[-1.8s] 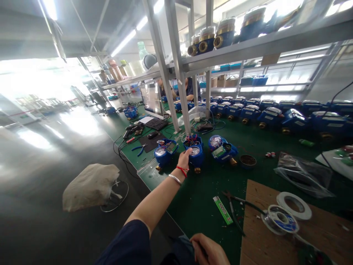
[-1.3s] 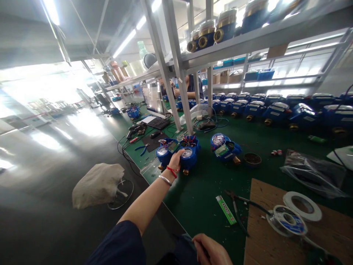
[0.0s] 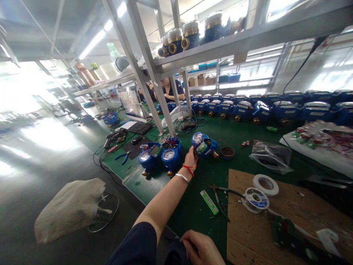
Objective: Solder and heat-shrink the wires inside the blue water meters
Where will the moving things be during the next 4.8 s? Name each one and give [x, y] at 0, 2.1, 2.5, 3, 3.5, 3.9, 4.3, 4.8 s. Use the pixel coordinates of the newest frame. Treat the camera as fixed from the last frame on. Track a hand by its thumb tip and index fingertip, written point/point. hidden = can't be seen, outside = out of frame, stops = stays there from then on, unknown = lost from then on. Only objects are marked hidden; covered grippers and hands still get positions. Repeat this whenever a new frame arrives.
blue water meter: [172, 154] [172, 154] [172, 154] [172, 154] [172, 154] [172, 157] [171, 179] [171, 179]
blue water meter: [204, 145] hidden [190, 137] stops
dark-handled cutting pliers: [218, 195] [218, 195] [218, 195] [218, 195] [218, 195] [218, 195] [218, 195] [220, 182]

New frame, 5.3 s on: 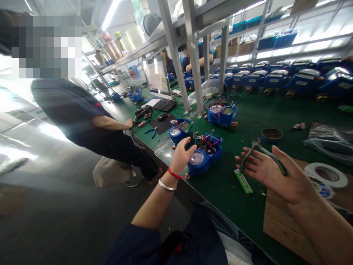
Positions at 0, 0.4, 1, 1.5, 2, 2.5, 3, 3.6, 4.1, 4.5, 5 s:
blue water meter: [204, 155] [209, 154] [217, 157] [207, 152] [210, 152] [212, 152] [219, 158] [218, 159] [218, 159] [218, 159] [217, 156]
dark-handled cutting pliers: [259, 152] [238, 135] [232, 146] [242, 143] [237, 149] [237, 149] [254, 138] [230, 148] [228, 149] [229, 149] [232, 146]
left hand: [197, 146]/[192, 138] [209, 135]/[208, 137] [219, 137]/[219, 138] [203, 133]/[203, 133] [205, 133]/[207, 134] [208, 135]/[208, 135] [221, 138]/[220, 139] [220, 140]/[220, 141] [220, 140]/[220, 141] [220, 140]/[219, 141] [218, 138]/[218, 139]
right hand: [269, 148]/[243, 148] [236, 142]/[229, 129] [234, 150]/[229, 145] [242, 148]/[238, 150] [237, 150]/[243, 149] [233, 155]/[242, 144] [259, 135]/[253, 137] [235, 153]/[228, 141] [233, 154]/[227, 142] [234, 154]/[227, 142] [237, 151]/[230, 139]

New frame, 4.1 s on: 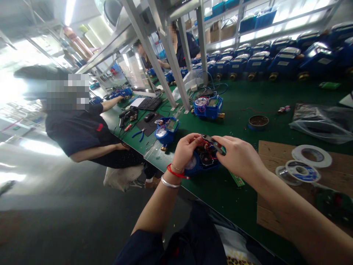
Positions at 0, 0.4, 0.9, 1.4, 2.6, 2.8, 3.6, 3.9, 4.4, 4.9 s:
blue water meter: [204, 160] [203, 160] [202, 157] [203, 158] [203, 157] [203, 158] [203, 157] [203, 157] [197, 156] [183, 168]
dark-handled cutting pliers: [216, 145] [216, 145] [219, 141] [225, 136] [221, 144] [221, 145] [221, 144] [223, 143] [235, 134] [245, 134]
left hand: [204, 138]/[204, 139] [203, 138]/[204, 138] [202, 136]/[203, 137] [203, 137]/[205, 139] [205, 137]/[205, 132] [206, 137]/[204, 131] [208, 139]/[204, 130] [206, 136]/[204, 130] [193, 153]/[192, 154] [176, 167]/[178, 170]
right hand: [219, 151]/[212, 139] [220, 151]/[212, 139] [223, 147]/[215, 134] [228, 143]/[221, 129] [224, 151]/[214, 138] [224, 150]/[215, 139] [223, 150]/[215, 143] [225, 150]/[217, 140] [233, 142]/[230, 131] [240, 148]/[236, 136]

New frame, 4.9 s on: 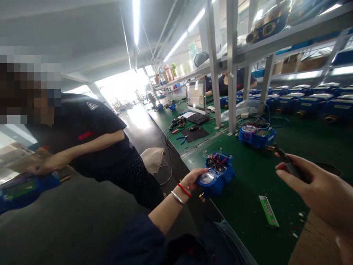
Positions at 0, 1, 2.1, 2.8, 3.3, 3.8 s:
blue water meter: [216, 174] [152, 187] [91, 202] hidden hidden hidden
dark-handled cutting pliers: [288, 163] [195, 184] [199, 182] [298, 217] [282, 208] [281, 209]
left hand: [209, 170]/[210, 173] [141, 186]/[143, 188] [111, 231]/[115, 226] [236, 143]/[235, 139] unknown
right hand: [278, 172]/[279, 164] [193, 194]/[190, 179] [199, 190]/[192, 177] [292, 216]/[304, 202] [286, 215]/[286, 198] [282, 213]/[281, 198]

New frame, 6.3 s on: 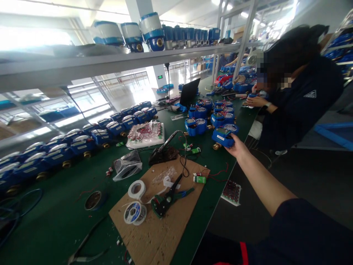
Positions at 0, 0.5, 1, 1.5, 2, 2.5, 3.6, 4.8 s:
blue water meter: [223, 137] [236, 140] [203, 188] outside outside outside outside outside
blue LCD module tray: hidden [234, 139] [216, 200] outside outside hidden hidden outside
right hand: [232, 134]/[230, 136] [246, 142]/[244, 141] [213, 179]/[212, 185] outside outside outside outside outside

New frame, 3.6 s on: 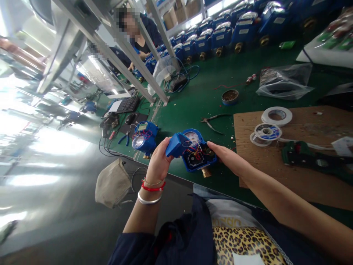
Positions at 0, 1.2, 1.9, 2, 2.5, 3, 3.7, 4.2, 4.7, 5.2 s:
blue water meter: [197, 151] [194, 153] [194, 151] [194, 151] [194, 151] [195, 150] [195, 150] [193, 150] [195, 151] [188, 159]
blue LCD module tray: [176, 146] [191, 129] [191, 129] [191, 129] [191, 129] [191, 129] [191, 129] [191, 129] [191, 129] [162, 149]
left hand: [167, 139]/[174, 140] [174, 128]/[174, 125] [190, 153]/[192, 153] [188, 152]/[191, 152] [186, 151]/[190, 151] [189, 150]/[192, 149] [192, 152]/[194, 153] [192, 161]/[192, 156] [180, 136]/[186, 131] [174, 179]/[168, 166]
right hand: [208, 143]/[201, 148] [206, 148]/[201, 140] [206, 148]/[204, 144] [207, 148]/[204, 143] [208, 149]/[205, 144] [208, 148]/[204, 143] [208, 148]/[204, 143] [208, 148]/[205, 144] [209, 155]/[210, 144] [200, 139]/[197, 142]

